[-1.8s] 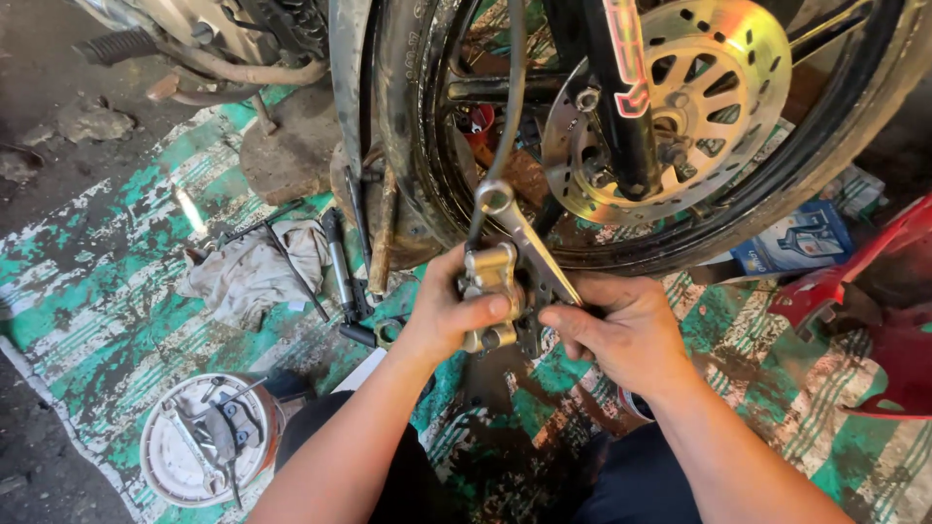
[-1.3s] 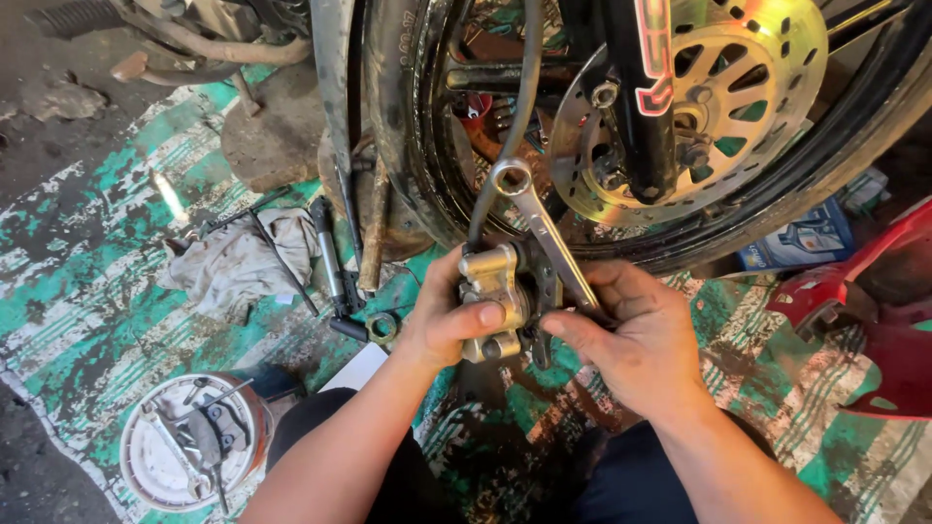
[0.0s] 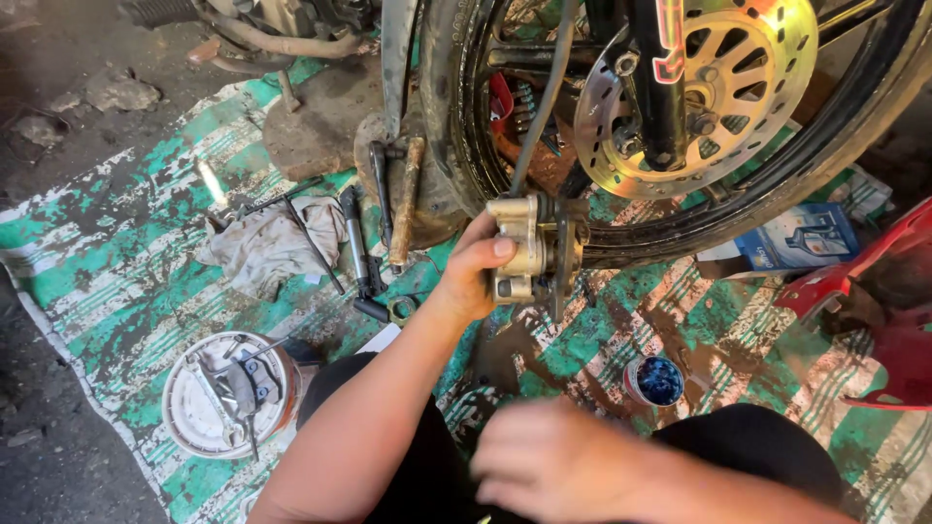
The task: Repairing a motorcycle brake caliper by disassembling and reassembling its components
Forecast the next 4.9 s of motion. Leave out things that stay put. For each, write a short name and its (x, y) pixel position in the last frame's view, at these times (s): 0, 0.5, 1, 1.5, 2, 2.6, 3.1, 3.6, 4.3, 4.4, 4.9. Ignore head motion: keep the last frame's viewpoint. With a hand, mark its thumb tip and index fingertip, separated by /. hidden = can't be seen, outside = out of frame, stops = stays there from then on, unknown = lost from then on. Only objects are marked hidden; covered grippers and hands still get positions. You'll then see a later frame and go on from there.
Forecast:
dark caliper mounting bracket: (564, 259) (560, 266) (550, 265) (568, 269) (568, 270) (576, 273) (580, 276) (570, 276) (561, 279) (565, 278) (570, 281)
left hand: (502, 251)/(529, 211) (498, 255)/(533, 223) (498, 250)/(532, 229) (527, 273)/(562, 209) (525, 268)/(552, 219) (534, 272)/(552, 226) (537, 279)/(552, 235) (531, 268)/(543, 243) (521, 266)/(542, 237) (523, 267)/(541, 238) (528, 272)/(543, 229)
right hand: (492, 484)/(500, 463) (541, 341)/(569, 199) (534, 338)/(562, 195) (540, 370)/(568, 204) (537, 338)/(568, 212) (548, 343)/(581, 213) (553, 346)/(588, 218) (535, 359)/(573, 215) (530, 365)/(570, 219) (530, 362)/(569, 219) (536, 336)/(570, 225)

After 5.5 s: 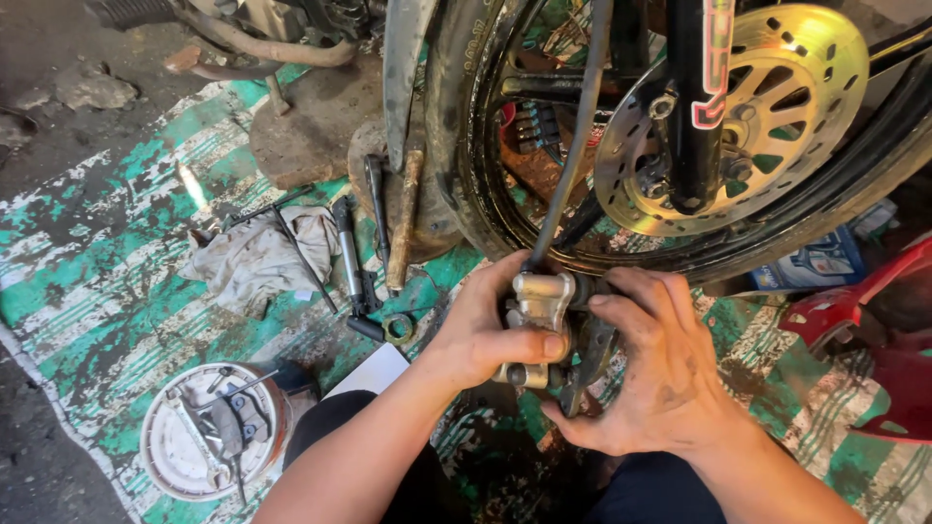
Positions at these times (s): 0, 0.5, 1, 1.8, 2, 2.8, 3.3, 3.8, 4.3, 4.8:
silver brake caliper body with hose: (537, 326) (532, 321) (526, 323) (527, 310) (443, 279) (510, 304) (473, 300) (485, 300) (494, 303) (506, 307)
dark caliper mounting bracket: (594, 348) (593, 341) (588, 348) (586, 336) (722, 322) (654, 357) (660, 356) (690, 368) (720, 364) (634, 352)
left hand: (550, 349)/(561, 291) (544, 336)/(552, 294) (540, 327)/(555, 292) (530, 324)/(554, 285) (457, 294)/(496, 237) (470, 305)/(539, 255) (415, 266)/(511, 248) (424, 272)/(516, 246) (445, 287)/(524, 249) (507, 333)/(540, 260)
right hand: (552, 402)/(603, 295) (545, 417)/(608, 279) (536, 444)/(592, 267) (542, 398)/(594, 283) (623, 380)/(698, 271) (607, 448)/(657, 273) (634, 468)/(635, 276) (720, 502)/(628, 288) (797, 468)/(635, 290) (611, 452)/(613, 270)

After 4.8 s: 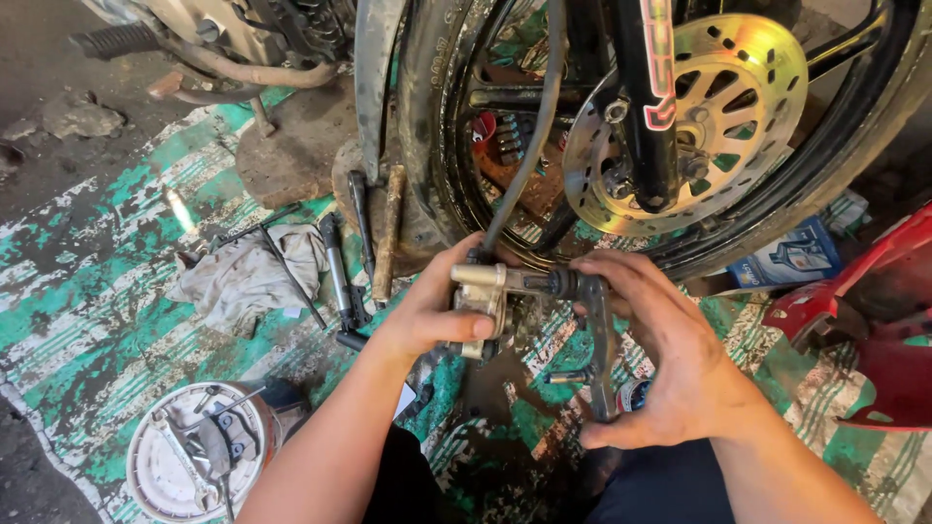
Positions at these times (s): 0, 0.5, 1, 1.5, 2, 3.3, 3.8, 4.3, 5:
silver brake caliper body with hose: (481, 306) (486, 306) (492, 304) (485, 304) (487, 303) (489, 298) (489, 298) (494, 302) (499, 302)
dark caliper mounting bracket: (599, 341) (582, 338) (576, 329) (604, 328) (590, 329) (584, 304) (573, 307) (556, 328) (549, 328)
left hand: (481, 330)/(512, 259) (490, 334)/(517, 262) (507, 338)/(522, 261) (496, 332)/(514, 259) (499, 331)/(515, 257) (497, 327)/(516, 249) (494, 325)/(515, 256) (503, 325)/(519, 257) (513, 318)/(523, 261)
right hand: (580, 438)/(576, 263) (563, 432)/(565, 262) (574, 415)/(558, 251) (597, 411)/(578, 255) (587, 410)/(564, 260) (606, 376)/(564, 257) (580, 374)/(546, 261) (549, 422)/(537, 282) (534, 426)/(541, 293)

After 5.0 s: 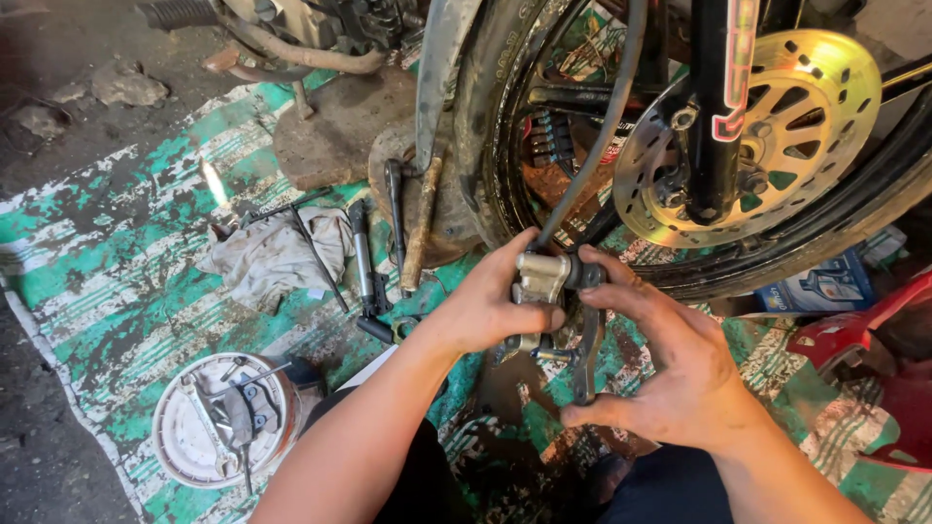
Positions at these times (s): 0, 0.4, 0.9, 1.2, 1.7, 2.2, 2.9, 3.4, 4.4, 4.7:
dark caliper mounting bracket: (590, 332) (601, 340) (594, 336) (590, 334) (585, 329) (603, 335) (629, 331) (607, 325) (594, 325) (584, 318)
left hand: (549, 320)/(563, 265) (549, 326)/(562, 266) (538, 311)/(552, 255) (543, 309)/(557, 267) (542, 300)/(562, 267) (534, 299)/(553, 265) (527, 273)/(556, 257) (541, 271)/(569, 258) (547, 264)/(573, 270) (548, 265)/(567, 270)
right hand: (564, 428)/(586, 296) (574, 429)/(597, 311) (565, 415)/(593, 314) (560, 412)/(591, 306) (561, 404)/(588, 298) (572, 418)/(605, 306) (570, 383)/(620, 353) (552, 385)/(605, 346) (543, 394)/(592, 307) (537, 387)/(583, 296)

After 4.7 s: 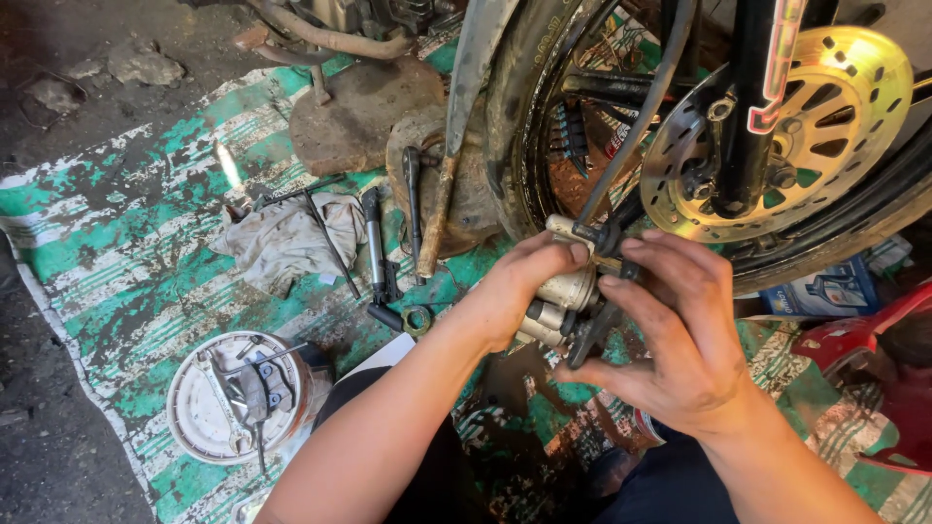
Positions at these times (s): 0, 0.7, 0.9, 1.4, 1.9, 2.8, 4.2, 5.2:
silver brake caliper body with hose: (562, 285) (556, 285) (558, 287) (563, 292) (564, 298) (541, 288) (554, 288) (556, 293)
dark caliper mounting bracket: (606, 303) (590, 304) (599, 306) (605, 317) (613, 324) (635, 325) (612, 314) (599, 320)
left hand: (568, 251)/(585, 258) (570, 269)/(593, 256) (571, 271)/(588, 259) (569, 280)/(590, 264) (573, 287)/(592, 270) (556, 282)/(574, 258) (564, 264)/(585, 252) (573, 294)/(590, 264)
right hand: (556, 370)/(607, 280) (541, 361)/(585, 275) (554, 346)/(596, 284) (558, 349)/(609, 298) (563, 349)/(615, 317) (566, 366)/(628, 317) (557, 372)/(637, 292) (543, 364)/(614, 276)

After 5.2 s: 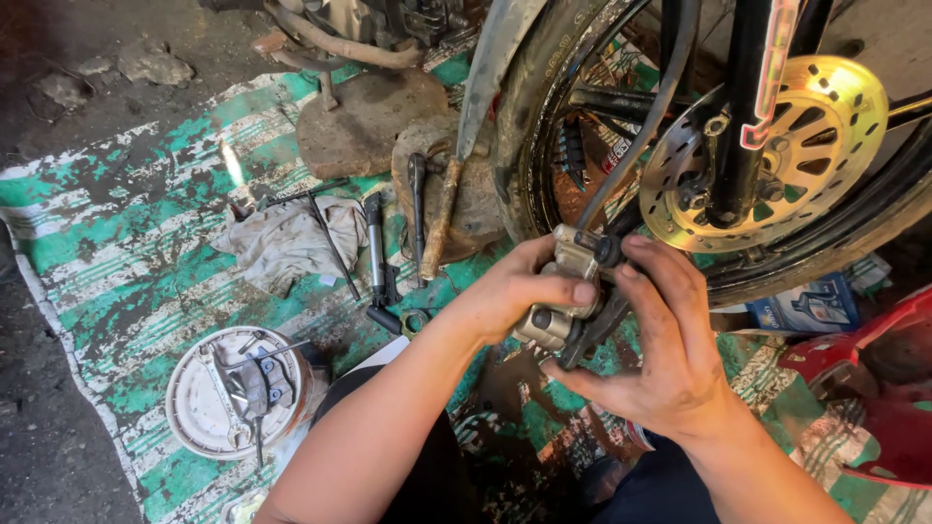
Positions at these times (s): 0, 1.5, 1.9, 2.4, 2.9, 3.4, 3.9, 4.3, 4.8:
silver brake caliper body with hose: (562, 290) (560, 289) (562, 286) (564, 296) (561, 291) (562, 287) (555, 286) (596, 275) (598, 273)
dark caliper mounting bracket: (604, 311) (598, 311) (604, 310) (610, 318) (609, 311) (610, 307) (603, 307) (643, 292) (639, 297)
left hand: (579, 290)/(594, 263) (563, 284)/(581, 269) (567, 280)/(585, 265) (573, 291)/(587, 273) (567, 286)/(587, 269) (572, 273)/(586, 264) (561, 273)/(587, 253) (583, 318)/(583, 246) (572, 320)/(579, 295)
right hand: (550, 355)/(620, 269) (540, 372)/(614, 272) (554, 341)/(616, 269) (562, 349)/(625, 281) (551, 372)/(641, 271) (555, 374)/(638, 249) (544, 363)/(622, 245) (584, 351)/(685, 233) (578, 346)/(667, 244)

